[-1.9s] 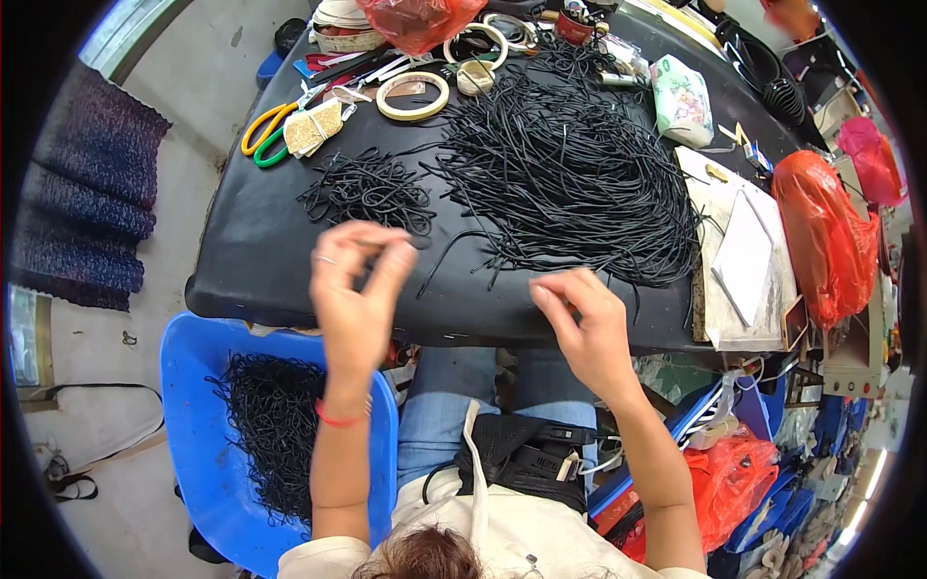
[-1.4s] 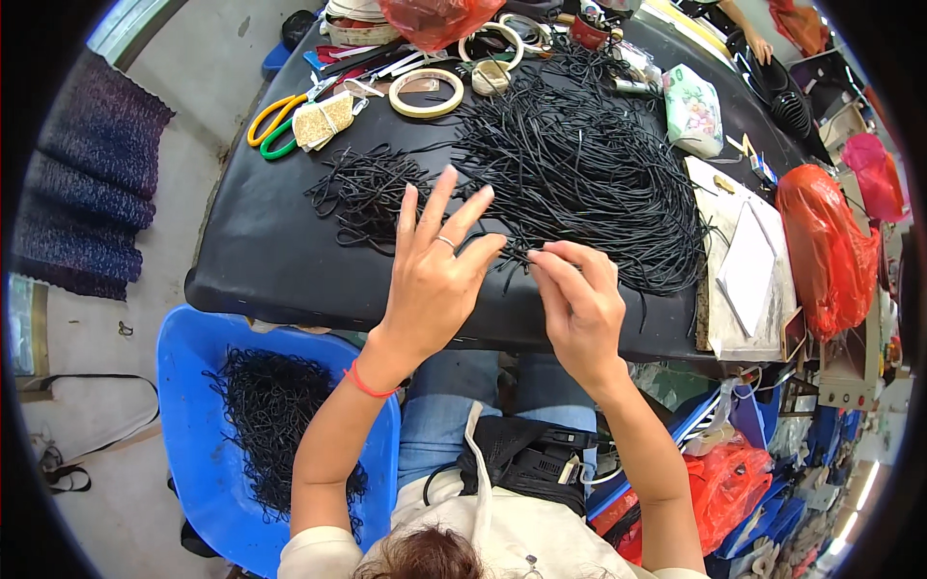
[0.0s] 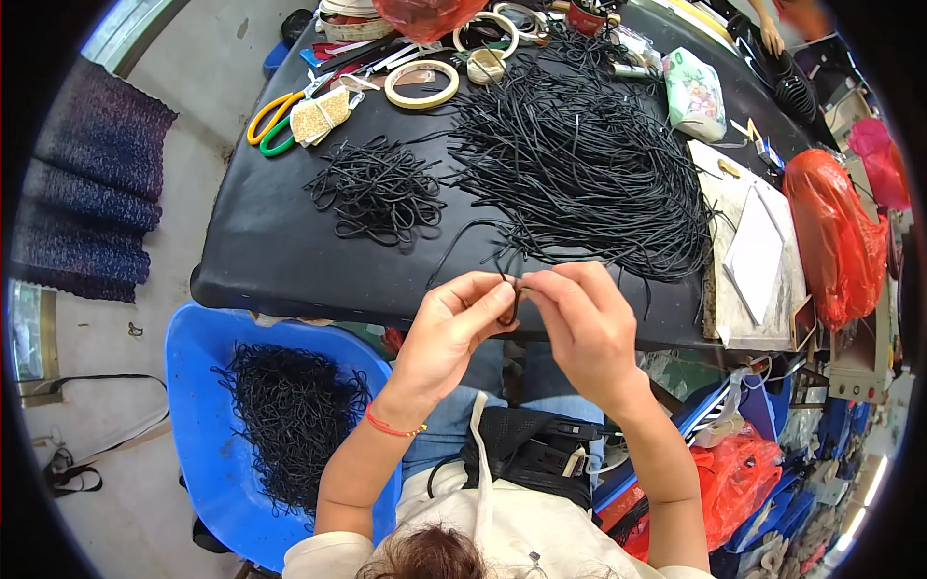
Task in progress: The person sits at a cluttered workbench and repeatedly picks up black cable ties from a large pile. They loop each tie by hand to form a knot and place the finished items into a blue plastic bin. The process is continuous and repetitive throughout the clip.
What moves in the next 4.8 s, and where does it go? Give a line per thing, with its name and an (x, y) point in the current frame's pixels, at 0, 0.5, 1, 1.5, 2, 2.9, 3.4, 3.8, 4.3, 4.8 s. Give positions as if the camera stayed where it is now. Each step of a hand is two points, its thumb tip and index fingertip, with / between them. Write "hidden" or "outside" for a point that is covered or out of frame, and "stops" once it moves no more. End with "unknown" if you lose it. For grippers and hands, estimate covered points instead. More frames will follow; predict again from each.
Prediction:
black cord: (511, 294) (524, 311) (520, 295) (514, 293) (517, 330) (525, 334) (523, 311) (526, 305) (527, 298) (539, 310)
left hand: (500, 286)/(514, 284) (506, 318)/(510, 314) (506, 305)/(517, 284) (508, 305)/(507, 284) (521, 339)/(520, 318) (528, 345)/(534, 339) (518, 329)/(526, 321) (518, 312)/(521, 313) (521, 302)/(523, 306) (536, 323)/(542, 308)
right hand: (541, 295)/(541, 276) (567, 319)/(554, 294) (540, 335)/(522, 315) (524, 306)/(535, 306) (525, 303)/(522, 301) (536, 300)/(541, 325) (557, 278)/(551, 291) (542, 316)/(536, 313) (546, 319)/(533, 301) (549, 294)/(543, 292)

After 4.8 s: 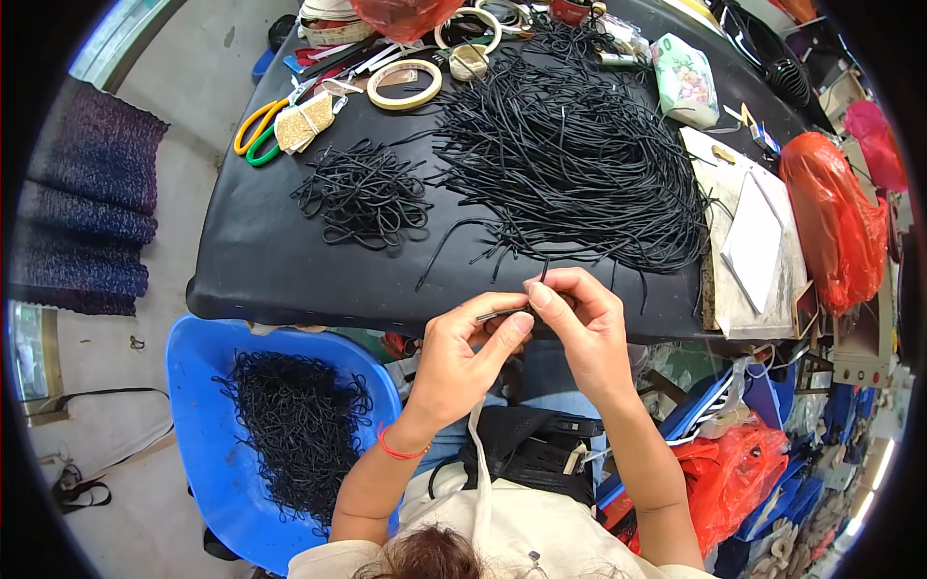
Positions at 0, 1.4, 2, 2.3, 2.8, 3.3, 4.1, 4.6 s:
black cord: hidden hidden (524, 246) (510, 262) (491, 252) (440, 282) (520, 307) (491, 291)
left hand: (525, 322)/(531, 306) (516, 308)/(528, 303) (462, 242)/(469, 215) (477, 272)/(485, 256) (484, 274)/(497, 267) (420, 250)/(442, 248) (492, 333)/(504, 313) (480, 300)/(486, 276)
right hand: (537, 291)/(532, 289) (551, 266)/(531, 283) (536, 250)/(540, 238) (534, 275)/(538, 263) (525, 253)/(524, 239) (513, 282)/(512, 259) (537, 279)/(531, 266) (517, 328)/(508, 311)

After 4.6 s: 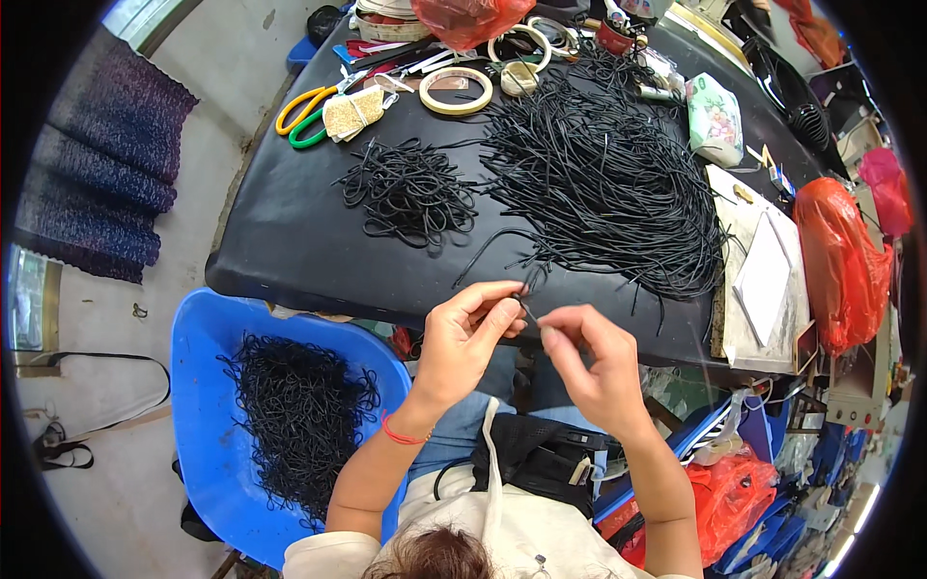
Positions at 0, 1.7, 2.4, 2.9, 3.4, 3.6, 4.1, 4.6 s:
black cord: (527, 300) (548, 341) (551, 316) (554, 314) (537, 310) (539, 305) hidden hidden
left hand: (517, 306)/(522, 285) (547, 355)/(547, 347) (540, 330)/(547, 329) (545, 318)/(546, 317) (528, 309)/(533, 307) (498, 286)/(535, 293) (463, 252)/(466, 237) (535, 292)/(552, 264)
right hand: (549, 337)/(541, 320) (557, 310)/(557, 336) (583, 304)/(573, 314) (565, 331)/(557, 313) (561, 318)/(547, 313) (581, 305)/(553, 316) (576, 296)/(572, 292) (586, 297)/(583, 279)

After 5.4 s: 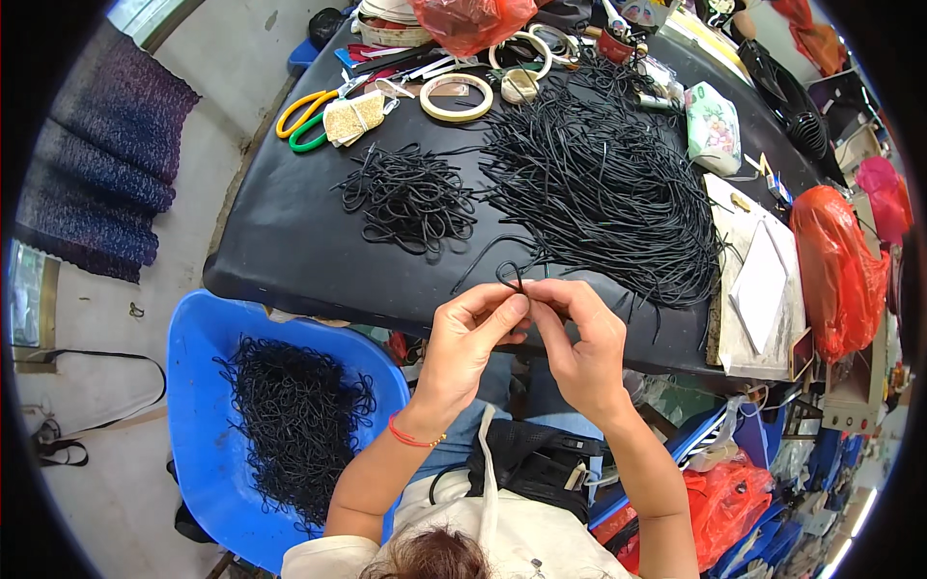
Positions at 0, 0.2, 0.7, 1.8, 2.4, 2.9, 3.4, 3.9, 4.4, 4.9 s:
black cord: (514, 281) (505, 277) (511, 292) (523, 315) (533, 308) (536, 340) (546, 340) (542, 330) stops
left hand: (514, 299)/(527, 290) (511, 295)/(524, 284) (503, 296)/(519, 295) (514, 322)/(522, 308) (523, 328)/(525, 314) (533, 354)/(537, 337) (535, 361)/(540, 341) (538, 346)/(545, 343) (530, 342)/(533, 340) (529, 333)/(530, 337)
right hand: (538, 303)/(534, 284) (543, 308)/(544, 292) (549, 309)/(550, 292) (541, 355)/(526, 339) (535, 316)/(546, 311) (545, 303)/(546, 309) (556, 289)/(560, 301) (549, 312)/(545, 329) (553, 311)/(545, 319) (552, 345)/(545, 332)

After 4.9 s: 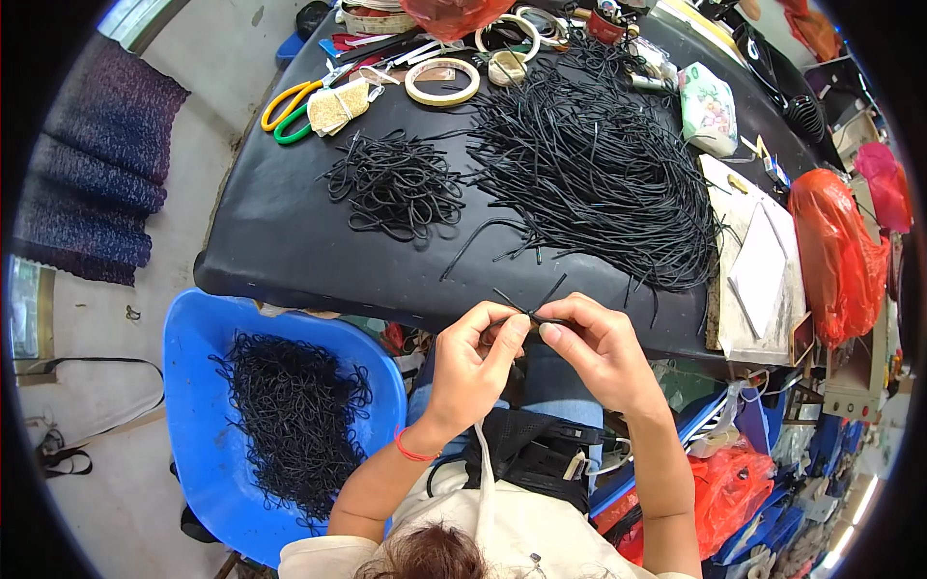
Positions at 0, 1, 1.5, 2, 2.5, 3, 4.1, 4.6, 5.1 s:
black cord: (532, 314) (537, 325) (529, 298) (531, 314) (539, 322) (536, 318) (383, 162) hidden hidden
black cord: hidden hidden hidden hidden hidden hidden (546, 245) (523, 261) (522, 269)
left hand: (522, 320)/(523, 324) (531, 323)/(551, 324) (514, 299)/(525, 288) (528, 333)/(525, 326) (507, 302)/(531, 309) (520, 321)/(523, 314) (392, 167)/(383, 156) (486, 238)/(492, 230) (494, 276)/(497, 268)
right hand: (546, 331)/(539, 318) (562, 288)/(541, 308) (575, 301)/(553, 296) (543, 312)/(555, 318) (586, 287)/(546, 318) (529, 328)/(535, 312) (562, 253)/(566, 239) (548, 274)/(539, 259) (551, 289)/(553, 267)

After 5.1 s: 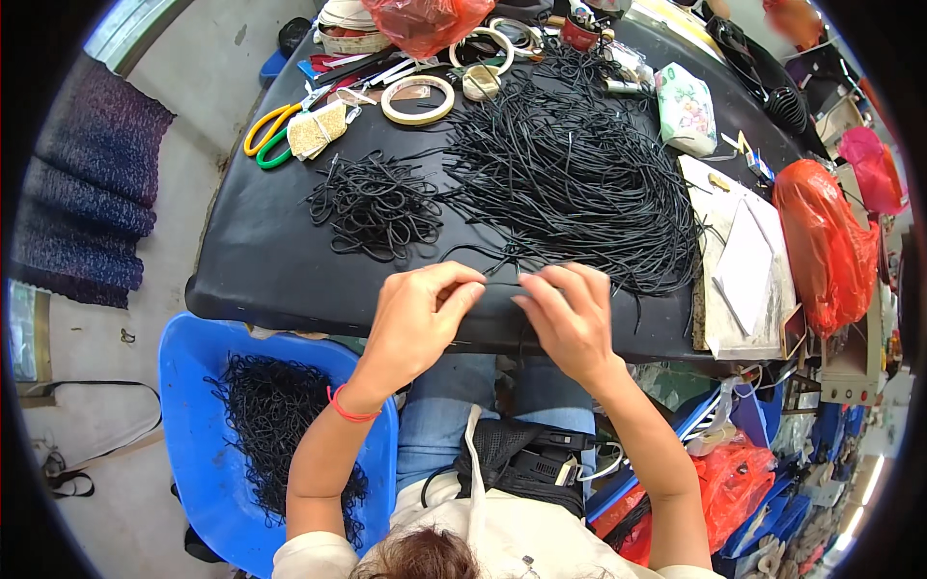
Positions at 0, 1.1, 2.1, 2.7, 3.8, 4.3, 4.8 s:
black cord: (501, 284) (491, 282) (489, 316) (489, 314) (485, 322) (496, 341) (501, 344)
left hand: (474, 292)/(477, 284) (491, 329)/(502, 320) (484, 325)/(496, 319) (479, 326)/(490, 304) (490, 343)/(466, 317) (500, 354)/(499, 333) (501, 356)/(500, 354)
right hand: (532, 301)/(531, 280) (535, 274)/(541, 257) (522, 327)/(518, 310) (515, 343)/(505, 326) (499, 323)/(500, 303) (504, 311)/(503, 324) (505, 326)/(510, 341)

